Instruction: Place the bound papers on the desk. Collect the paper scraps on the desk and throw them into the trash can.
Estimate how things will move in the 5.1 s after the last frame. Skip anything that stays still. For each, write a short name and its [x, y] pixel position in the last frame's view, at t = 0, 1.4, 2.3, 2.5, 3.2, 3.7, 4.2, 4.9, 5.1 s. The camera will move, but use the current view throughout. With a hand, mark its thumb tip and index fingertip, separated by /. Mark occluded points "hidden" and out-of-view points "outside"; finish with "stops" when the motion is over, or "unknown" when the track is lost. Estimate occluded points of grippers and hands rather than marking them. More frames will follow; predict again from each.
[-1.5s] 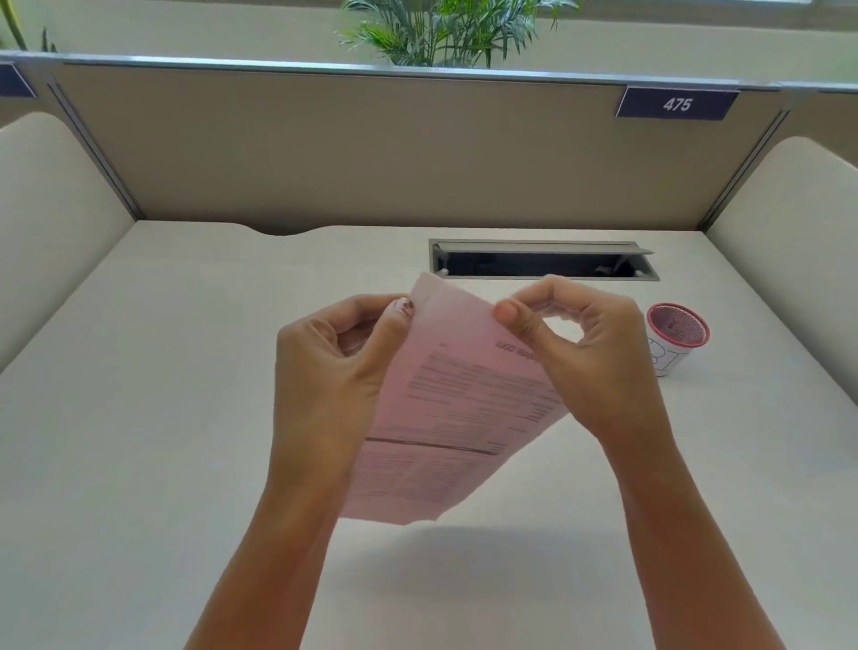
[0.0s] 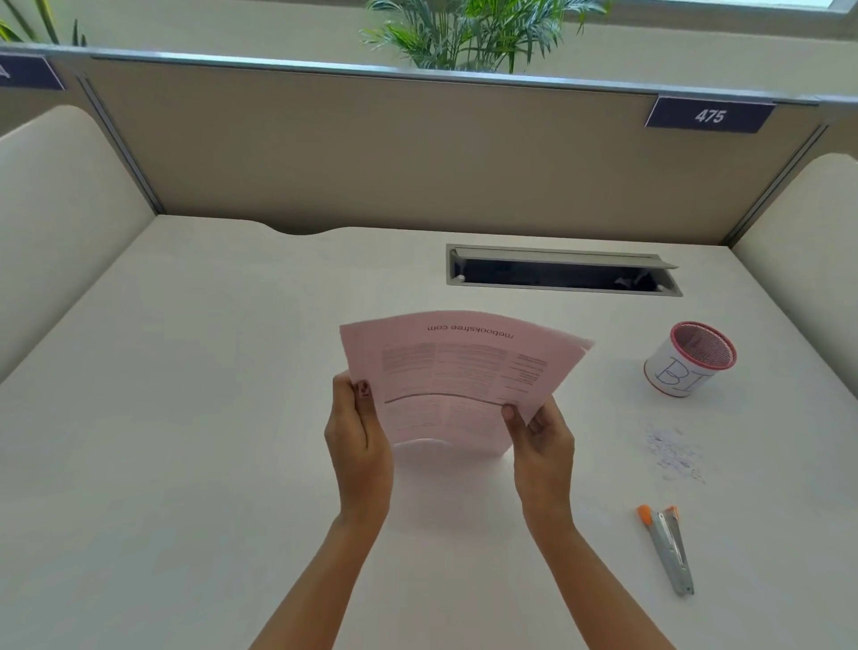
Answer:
bound printed papers: [459, 379] [395, 271] stops
left hand: [360, 383]/[379, 386] [342, 279]/[346, 282] [375, 302]/[361, 284] [376, 302]/[361, 284] [395, 377]/[379, 347] [467, 466]/[449, 427] [468, 478]/[456, 441] stops
right hand: [506, 407]/[509, 390] [437, 294]/[440, 285] [414, 304]/[431, 286] [413, 303]/[431, 283] [462, 374]/[468, 344] [552, 471]/[578, 451] [575, 443]/[619, 423] [727, 488]/[783, 506] [680, 454]/[726, 465]

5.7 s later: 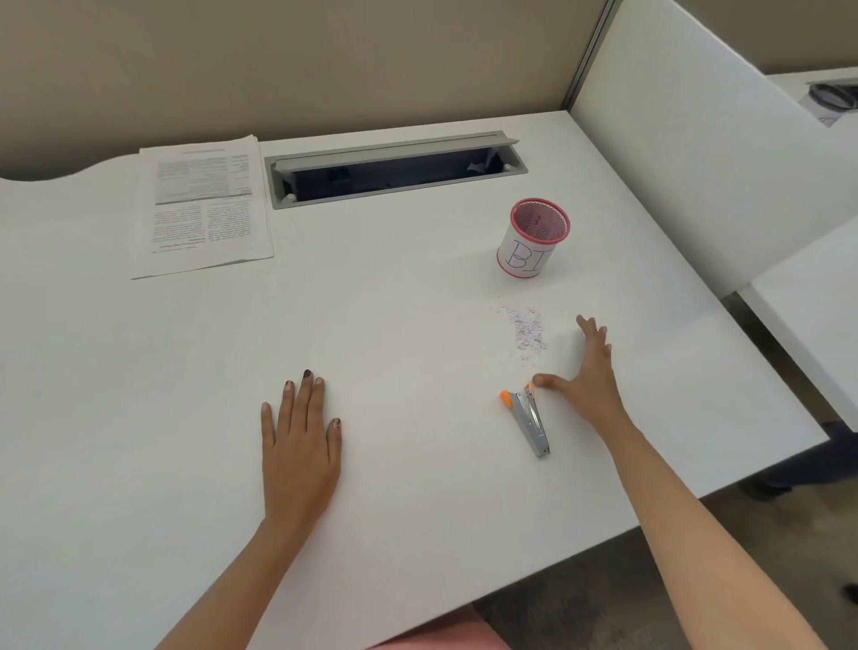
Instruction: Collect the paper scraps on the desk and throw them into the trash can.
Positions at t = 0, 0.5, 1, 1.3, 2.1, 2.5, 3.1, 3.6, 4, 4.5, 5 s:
tiny paper scraps: [528, 330] [526, 325] [526, 323] [527, 327] [518, 320] [520, 322] [522, 325] [504, 319] [505, 323] [505, 323] [496, 307]
right hand: [532, 377]/[579, 319] [510, 345]/[560, 288] [518, 340]/[575, 297] [513, 354]/[566, 299] [533, 319]/[561, 298] [519, 324]/[517, 292] [528, 353]/[542, 317] [515, 338]/[544, 288] [533, 355]/[567, 296] [542, 335]/[566, 318] [475, 327]/[520, 308]

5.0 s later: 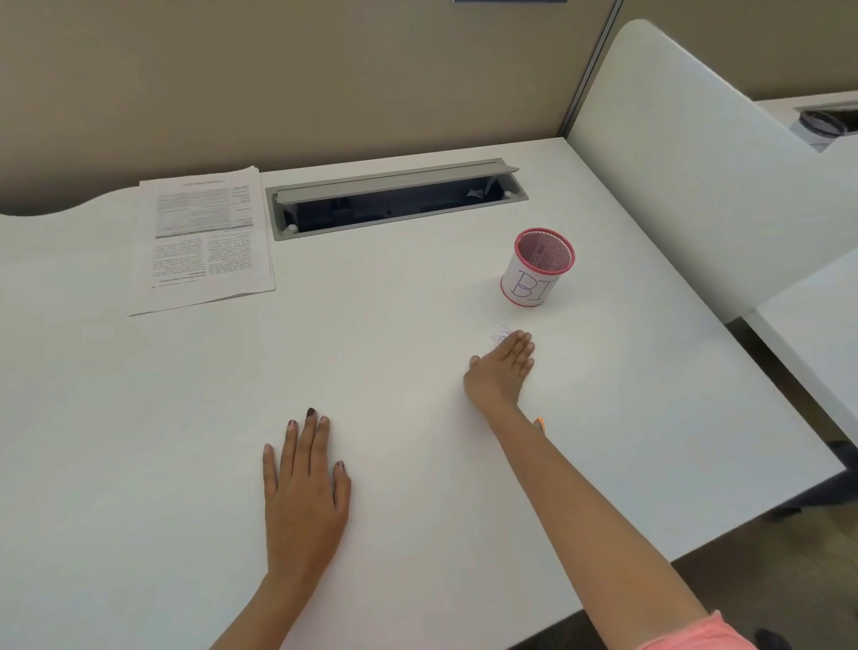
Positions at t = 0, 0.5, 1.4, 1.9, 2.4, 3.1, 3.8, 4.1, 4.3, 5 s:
tiny paper scraps: [501, 336] [501, 337] [499, 337] [553, 262] [499, 348] [499, 348] [493, 339] [499, 352] [503, 361] [496, 364]
left hand: [332, 468]/[319, 424] [333, 467]/[320, 423] [331, 467]/[319, 423] [340, 438]/[326, 397] stops
right hand: [481, 359]/[526, 338] [505, 351]/[486, 314] [518, 339]/[505, 336] [551, 258]/[557, 255] [576, 231]/[559, 222] [554, 347]/[540, 332] [512, 347]/[493, 325] [520, 355]/[493, 351] [546, 362]/[532, 343] [512, 376]/[485, 334]

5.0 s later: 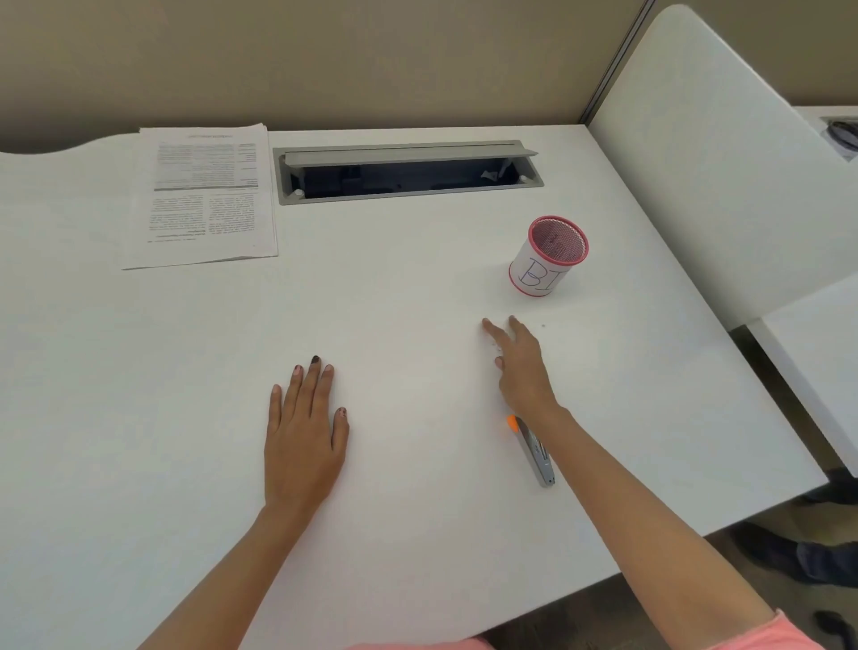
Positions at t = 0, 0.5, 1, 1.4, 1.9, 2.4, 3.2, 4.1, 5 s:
tiny paper scraps: [498, 352] [493, 354] [526, 317] [561, 242] [500, 361] [499, 357] [498, 351] [496, 370] [571, 245]
right hand: [513, 365]/[489, 321] [517, 366]/[505, 366] [522, 315]/[527, 308] [574, 237]/[571, 229] [563, 312]/[550, 297] [509, 363]/[494, 342] [516, 371]/[496, 334] [507, 370]/[496, 368] [579, 245]/[578, 237]

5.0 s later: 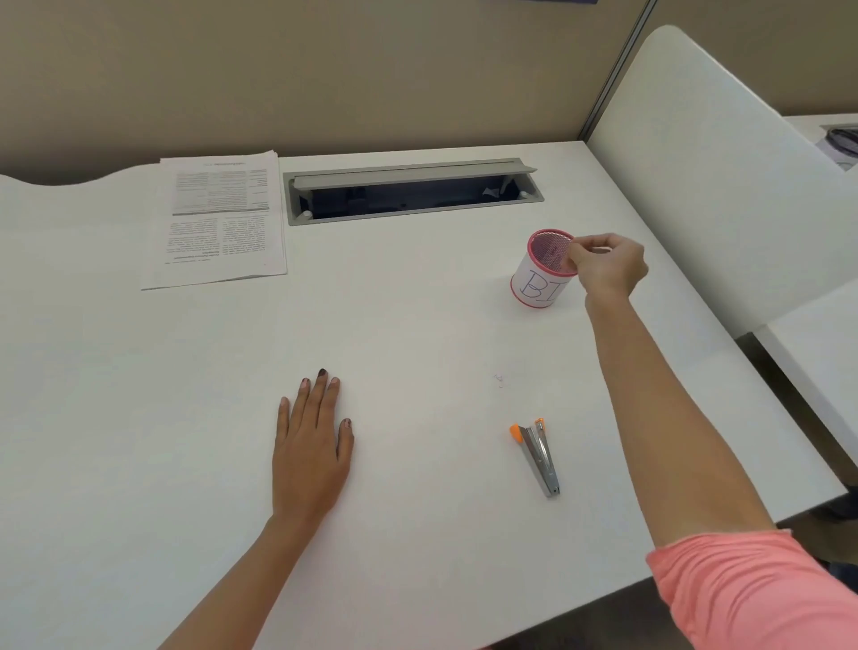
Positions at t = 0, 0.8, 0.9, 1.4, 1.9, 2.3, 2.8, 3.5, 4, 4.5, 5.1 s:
tiny paper scraps: [568, 256] [500, 382] hidden hidden hidden hidden hidden hidden hidden hidden hidden
right hand: [576, 257]/[575, 249] [532, 331]/[517, 323] [523, 361]/[503, 353] [525, 391]/[499, 386] [521, 392]/[505, 385] [510, 403]/[498, 406] [514, 379]/[498, 377] [525, 327]/[529, 320] [587, 246]/[568, 236] [513, 389]/[507, 383] [510, 385]/[503, 390]

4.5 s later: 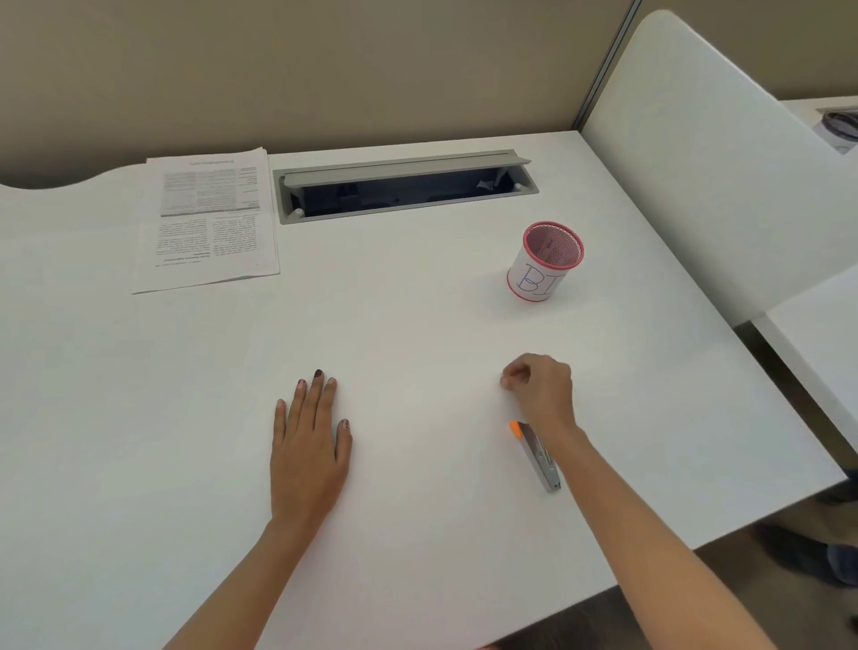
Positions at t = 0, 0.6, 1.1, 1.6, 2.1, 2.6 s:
right hand: [512, 384]/[505, 378] [509, 381]/[502, 386] [508, 388]/[514, 387] [552, 329]/[558, 327] [596, 233]/[579, 223] [571, 243]/[557, 236]

